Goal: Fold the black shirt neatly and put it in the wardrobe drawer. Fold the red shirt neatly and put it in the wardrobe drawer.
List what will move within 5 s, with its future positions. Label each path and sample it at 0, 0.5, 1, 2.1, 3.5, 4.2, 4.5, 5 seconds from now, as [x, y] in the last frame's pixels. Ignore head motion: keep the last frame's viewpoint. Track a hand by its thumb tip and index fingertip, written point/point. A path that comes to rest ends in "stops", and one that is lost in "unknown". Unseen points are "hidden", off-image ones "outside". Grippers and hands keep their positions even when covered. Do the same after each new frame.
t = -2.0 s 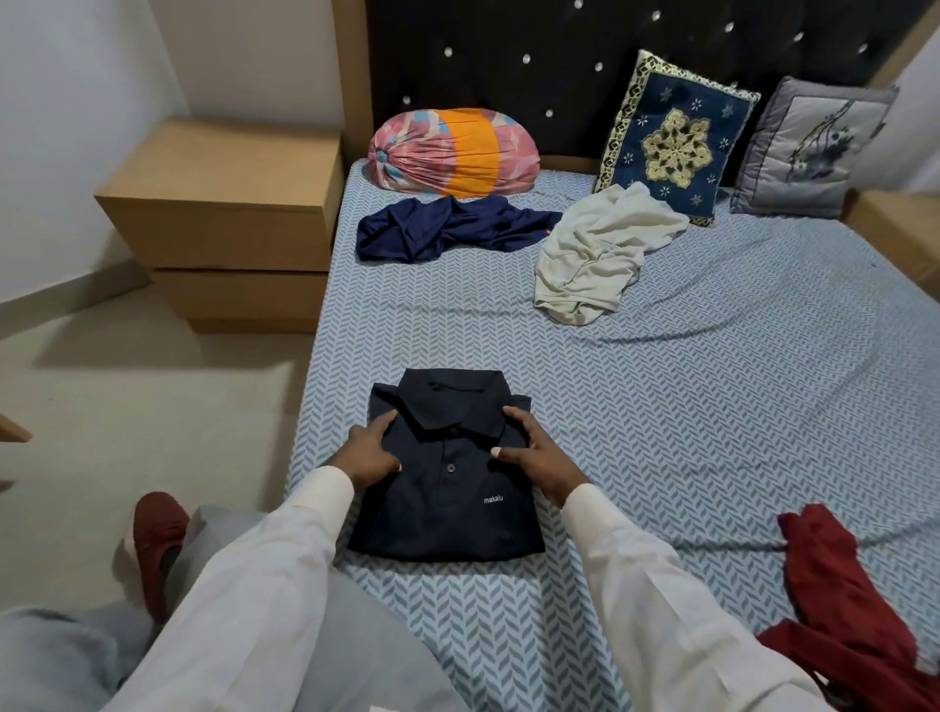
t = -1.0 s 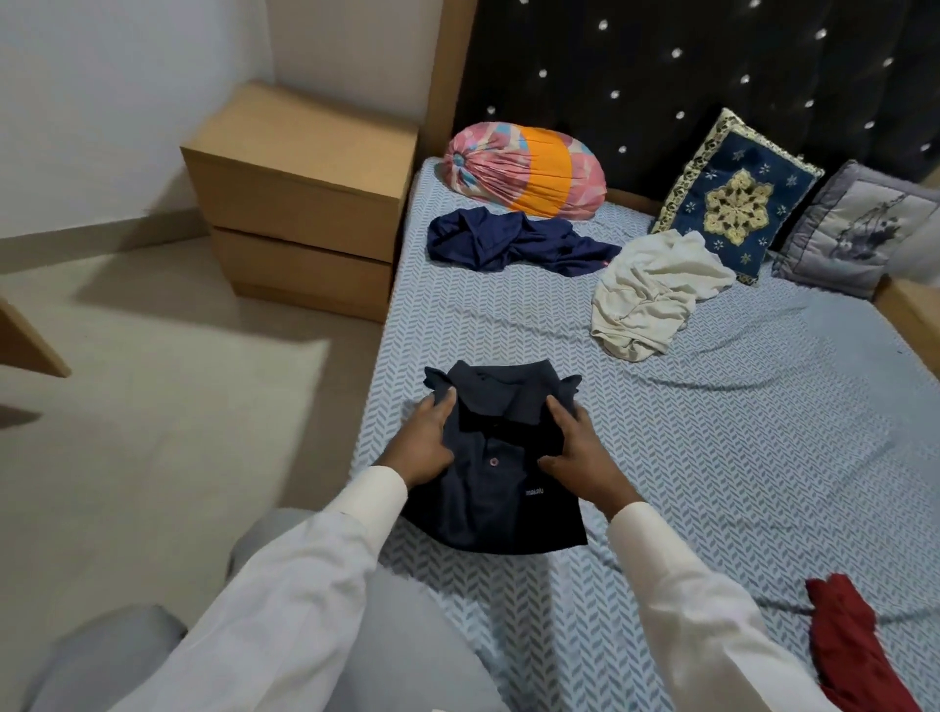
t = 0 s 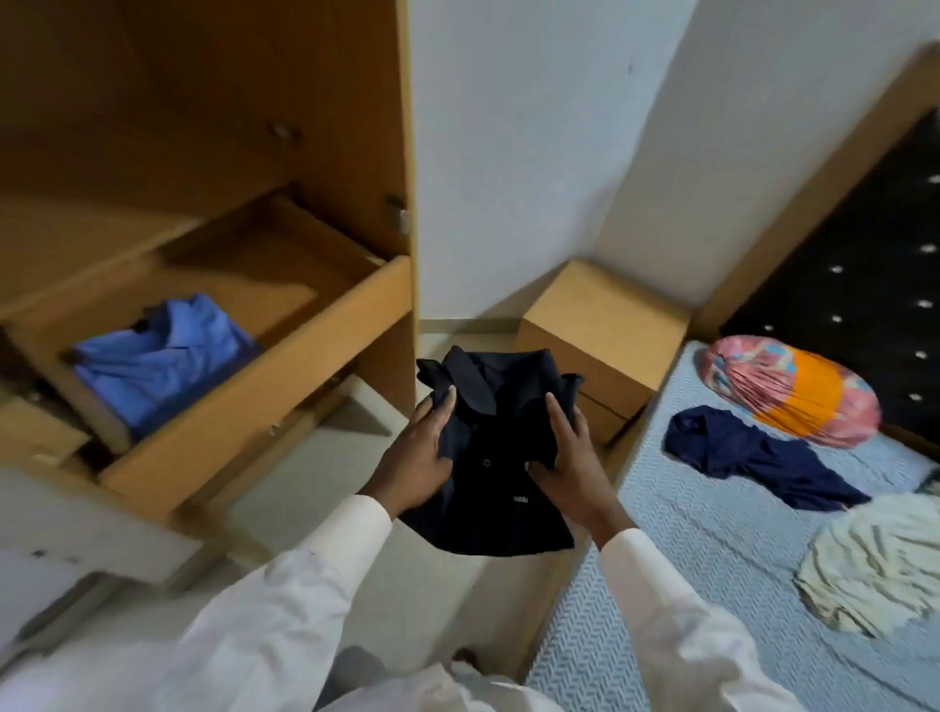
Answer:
black polo shirt: [492, 455] [267, 303] [179, 315] [178, 347] hidden hidden hidden hidden
left hand: [443, 455]/[454, 383] [215, 332]/[181, 254] [130, 352]/[86, 297] [162, 387]/[159, 390] [502, 584]/[504, 583] outside outside outside
right hand: [531, 464]/[550, 393] [315, 314]/[307, 234] [227, 297]/[195, 245] [265, 329]/[249, 292] [534, 587]/[531, 573] outside outside outside

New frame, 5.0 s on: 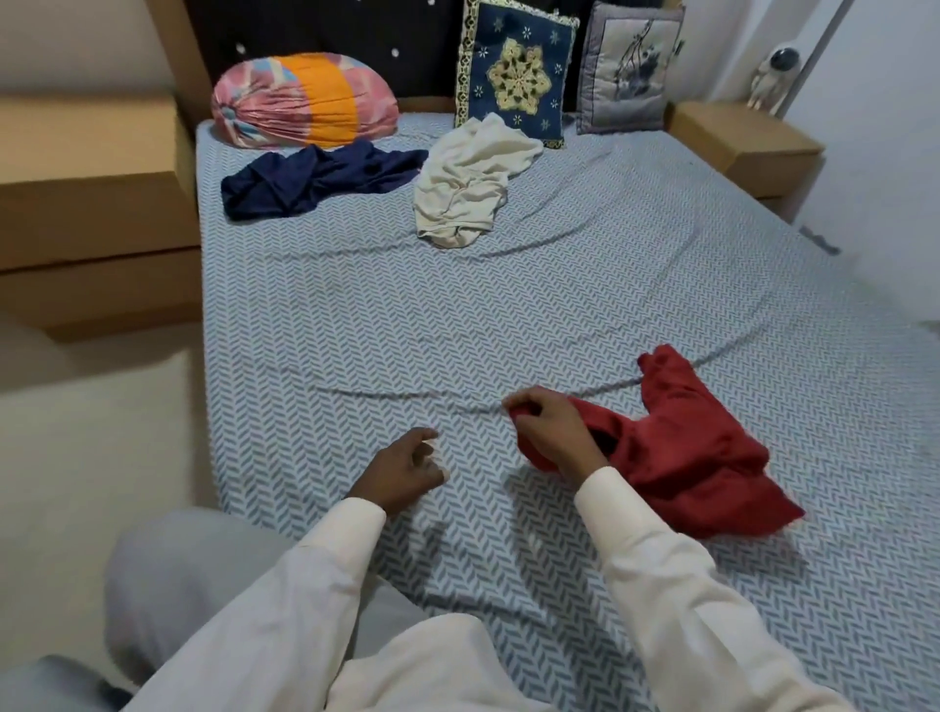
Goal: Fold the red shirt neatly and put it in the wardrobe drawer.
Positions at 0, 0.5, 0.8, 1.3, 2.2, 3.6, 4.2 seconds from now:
red shirt: [684, 455] [548, 454] [433, 429] [426, 419] [330, 400] [406, 342] [395, 341]
left hand: [446, 473]/[438, 432] [398, 407]/[403, 390] [312, 328]/[336, 323] [413, 466]/[393, 456] [260, 381]/[267, 339] [311, 438]/[310, 413] [349, 415]/[340, 368]
right hand: [519, 426]/[503, 409] [490, 436]/[479, 379] [430, 408]/[410, 411] [411, 441]/[434, 431] [376, 282]/[373, 294] [374, 376]/[356, 352] [378, 372]/[376, 359]

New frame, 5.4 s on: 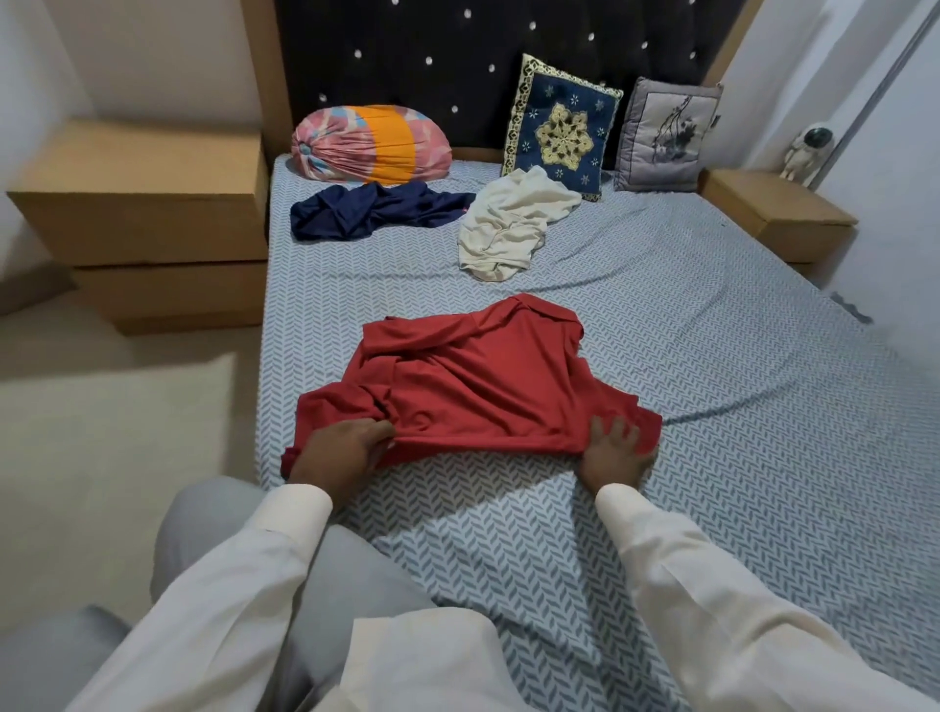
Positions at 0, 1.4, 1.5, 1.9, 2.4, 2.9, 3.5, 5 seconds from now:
red shirt: [477, 385] [475, 378] [478, 373] [434, 156] [442, 169] [444, 285] [462, 365] [481, 394]
left hand: [392, 443]/[394, 437] [325, 443]/[321, 466] [329, 398]/[347, 410] [282, 15]/[297, 22] [291, 197]/[296, 196] [292, 372]/[300, 362] [331, 480]/[334, 471] [458, 474]/[450, 404]

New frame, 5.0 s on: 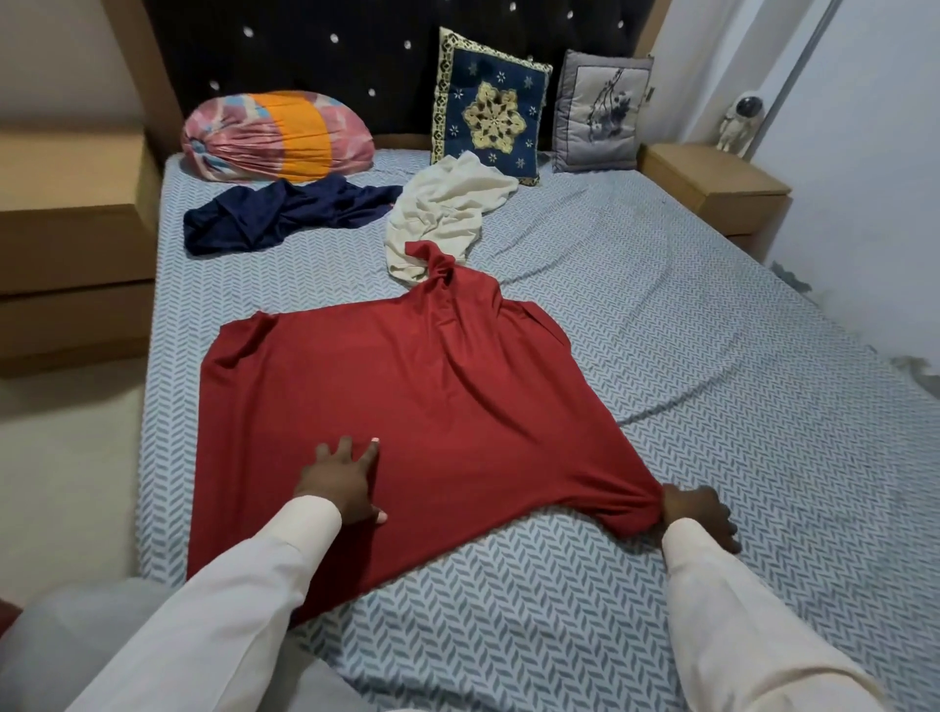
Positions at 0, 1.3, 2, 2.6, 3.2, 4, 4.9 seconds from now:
red shirt: [411, 418] [375, 429] [347, 405] [361, 425] [403, 428] [411, 445] [411, 438]
left hand: [387, 516]/[376, 434] [257, 371]/[261, 346] [222, 310]/[206, 312] [208, 364]/[181, 357] [212, 537]/[177, 505] [219, 638]/[173, 558] [221, 595]/[188, 514]
right hand: [670, 492]/[696, 506] [399, 351]/[404, 343] [391, 325]/[403, 305] [366, 354]/[373, 312] [294, 550]/[296, 505] [530, 509]/[534, 492] [541, 463]/[554, 465]

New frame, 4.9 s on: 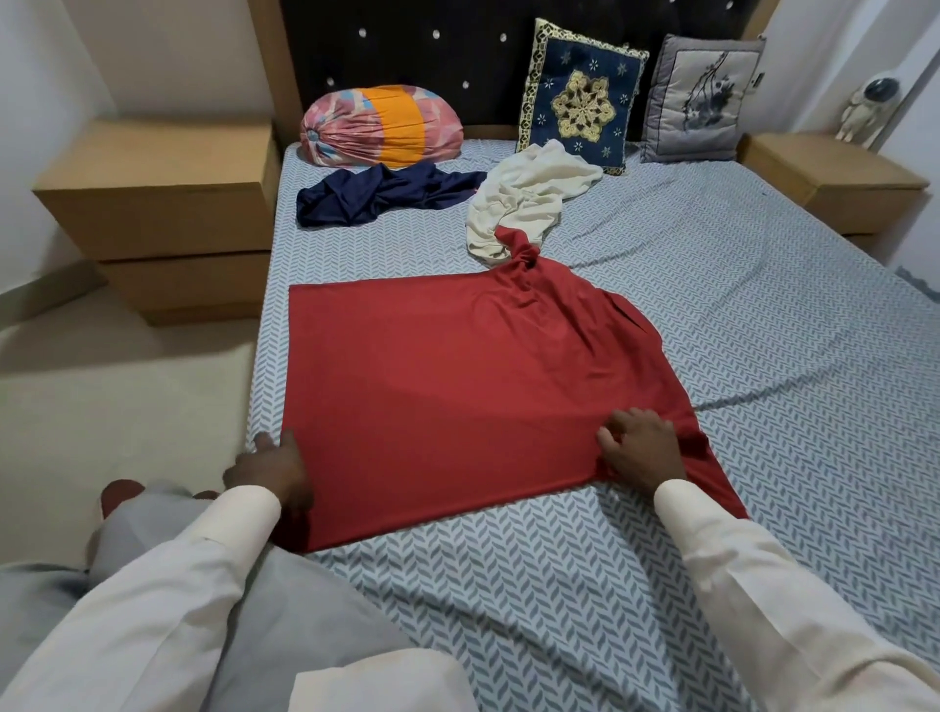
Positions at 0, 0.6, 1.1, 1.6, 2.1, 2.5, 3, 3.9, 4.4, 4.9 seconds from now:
red shirt: [477, 393] [469, 378] [476, 382] [477, 376] [470, 369] [469, 365] [468, 368] [457, 364] stops
left hand: [307, 502]/[286, 433] [478, 399]/[470, 330] [477, 404]/[472, 320] [471, 395]/[474, 318] [467, 332]/[455, 277] [465, 336]/[457, 275] [464, 335]/[451, 276] [538, 425]/[537, 357] stops
right hand: [602, 434]/[615, 439] [655, 338]/[663, 346] [653, 309]/[655, 324] [583, 286]/[589, 275] [563, 285]/[565, 282] [579, 260]/[583, 258] [570, 298]/[584, 294] [655, 378]/[664, 387] [666, 389]/[673, 399] [713, 430]/[719, 437]

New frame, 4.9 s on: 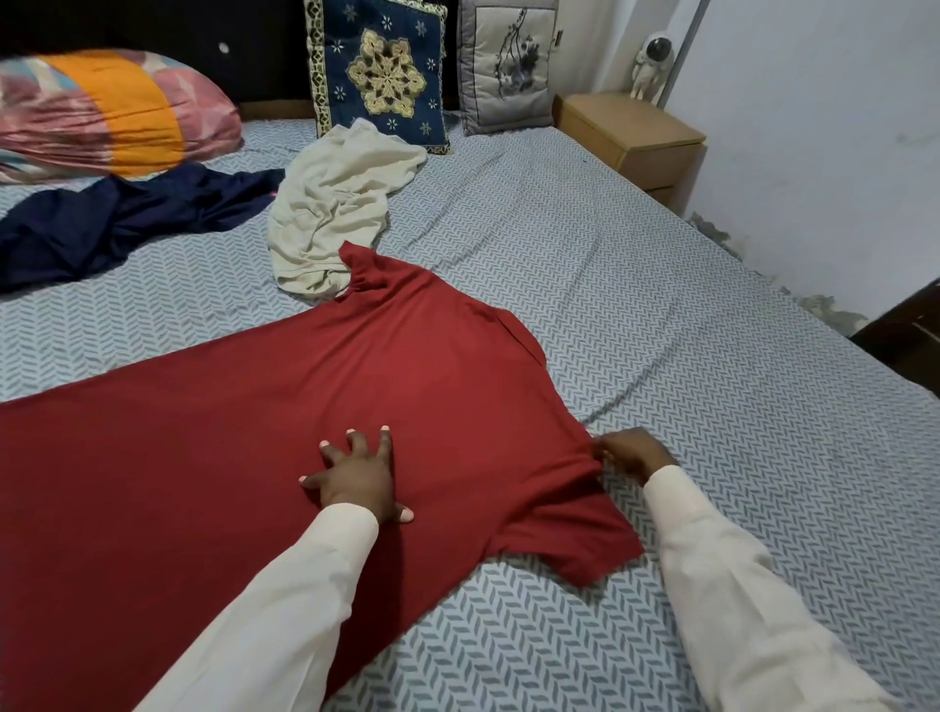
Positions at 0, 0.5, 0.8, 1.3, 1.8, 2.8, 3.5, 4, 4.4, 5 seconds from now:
red shirt: [294, 462] [287, 460] [295, 455] [299, 455] [296, 466] [316, 508] [324, 505] [322, 484] [307, 443] [304, 423]
left hand: [418, 515]/[385, 423] [415, 518]/[386, 417] [413, 515]/[386, 414] [412, 510]/[370, 431] [416, 629]/[396, 584] outside/[239, 711] outside outside [6, 643]/outside outside
right hand: [592, 453]/[599, 459] [544, 363]/[547, 366] [553, 362]/[555, 365] [572, 439]/[591, 450] [582, 538]/[598, 526] [517, 573]/[523, 525] [491, 566]/[495, 557] [482, 528]/[485, 526] [422, 433]/[414, 425] [396, 413]/[387, 408]

